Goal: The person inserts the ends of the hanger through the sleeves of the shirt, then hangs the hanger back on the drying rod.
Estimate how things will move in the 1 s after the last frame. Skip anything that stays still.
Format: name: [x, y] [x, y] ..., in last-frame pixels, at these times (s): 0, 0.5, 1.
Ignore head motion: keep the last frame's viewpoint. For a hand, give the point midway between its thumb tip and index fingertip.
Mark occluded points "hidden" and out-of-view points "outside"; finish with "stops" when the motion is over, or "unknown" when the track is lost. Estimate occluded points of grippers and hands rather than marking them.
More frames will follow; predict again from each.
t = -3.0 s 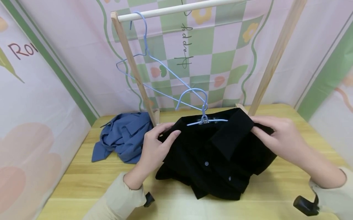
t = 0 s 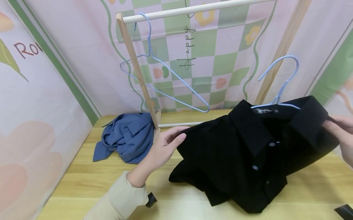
left hand: [196, 132] [184, 125] unknown

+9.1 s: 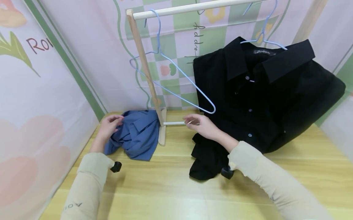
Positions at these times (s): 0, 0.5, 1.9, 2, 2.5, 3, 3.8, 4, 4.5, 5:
blue collared shirt: [135, 134] [135, 134] [135, 134] [135, 134] [135, 139] [134, 145] stops
left hand: [131, 117] [121, 116] [132, 124] [132, 125] [132, 132] [131, 138] [116, 133] [120, 134] [124, 136] [127, 137]
right hand: [192, 122] [176, 130] [156, 133] [156, 134] [155, 140] [157, 144] [165, 131] [164, 131] [162, 132] [161, 135]

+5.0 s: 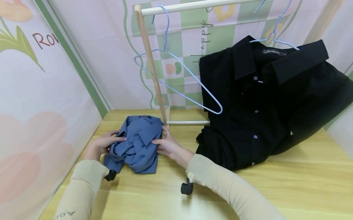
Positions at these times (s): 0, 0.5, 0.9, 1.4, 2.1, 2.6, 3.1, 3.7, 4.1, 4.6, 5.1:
blue collared shirt: [138, 144] [139, 146] [139, 146] [139, 145] [138, 146] [139, 144] [143, 146] [159, 151] [168, 153] [184, 156] [198, 163]
left hand: [130, 135] [131, 136] [132, 137] [132, 135] [131, 133] [132, 133] [136, 137] [148, 141] [156, 143] [171, 147] [185, 155]
right hand: [165, 134] [163, 137] [162, 140] [161, 141] [161, 140] [163, 137] [169, 137] [183, 140] [192, 142] [208, 144] [223, 149]

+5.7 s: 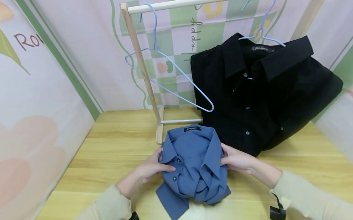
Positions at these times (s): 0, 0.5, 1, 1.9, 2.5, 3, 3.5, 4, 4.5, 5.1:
blue collared shirt: [195, 166] [193, 166] [193, 166] [192, 168] [192, 162] [192, 151] [195, 159] [194, 162] [195, 158] [192, 150]
left hand: [180, 158] [170, 153] [170, 152] [167, 151] [164, 147] [162, 140] [167, 147] [167, 163] [161, 154] [152, 137]
right hand: [219, 154] [221, 151] [225, 149] [230, 163] [233, 149] [241, 133] [234, 143] [241, 157] [244, 152] [257, 136]

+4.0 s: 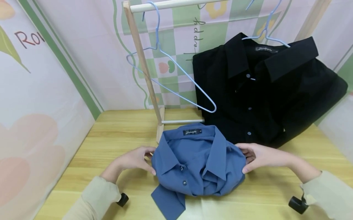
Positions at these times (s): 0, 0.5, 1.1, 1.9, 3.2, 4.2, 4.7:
blue collared shirt: [195, 163] [196, 159] [194, 151] [194, 162] stops
left hand: [168, 163] [162, 154] [153, 137] [163, 155] [170, 154] [174, 148] [177, 161]
right hand: [242, 158] [246, 153] [260, 137] [246, 147] [227, 147] [225, 134] [224, 134]

